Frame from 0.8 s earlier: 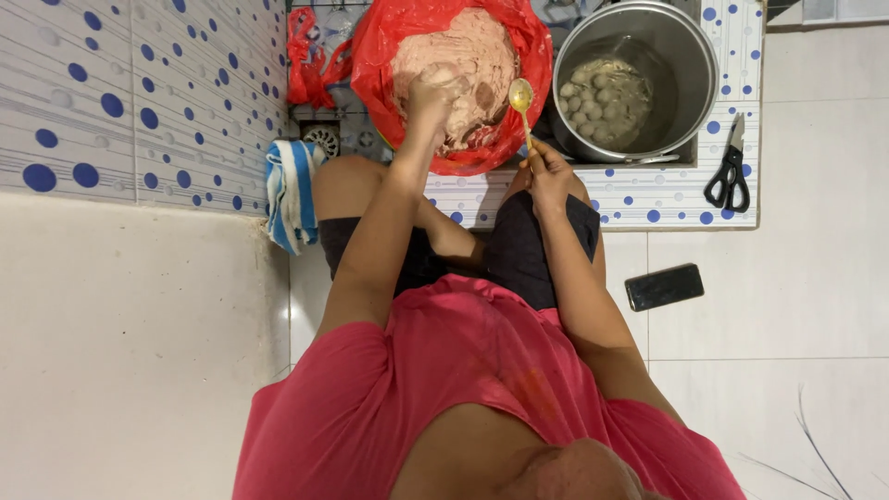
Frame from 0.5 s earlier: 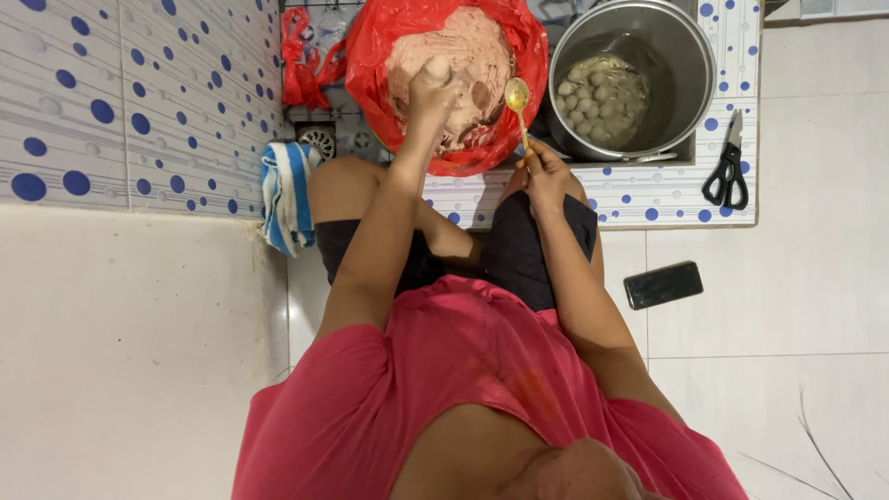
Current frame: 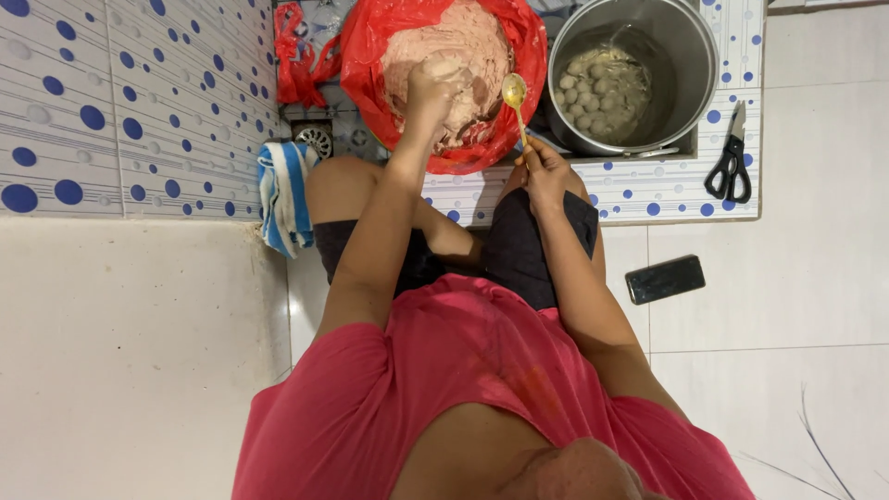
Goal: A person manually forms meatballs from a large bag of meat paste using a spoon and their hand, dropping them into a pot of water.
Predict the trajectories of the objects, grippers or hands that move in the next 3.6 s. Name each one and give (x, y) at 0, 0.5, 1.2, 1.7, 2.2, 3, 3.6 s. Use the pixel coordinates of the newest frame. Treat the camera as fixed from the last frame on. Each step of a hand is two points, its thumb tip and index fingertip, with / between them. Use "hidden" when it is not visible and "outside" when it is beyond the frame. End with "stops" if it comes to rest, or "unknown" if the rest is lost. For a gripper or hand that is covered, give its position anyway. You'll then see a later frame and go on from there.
left hand: (471, 74)/(461, 54) (452, 51)/(452, 46) (476, 72)/(462, 75) (484, 71)/(475, 66) (478, 69)/(472, 75) (485, 73)/(457, 83) (491, 79)/(476, 70)

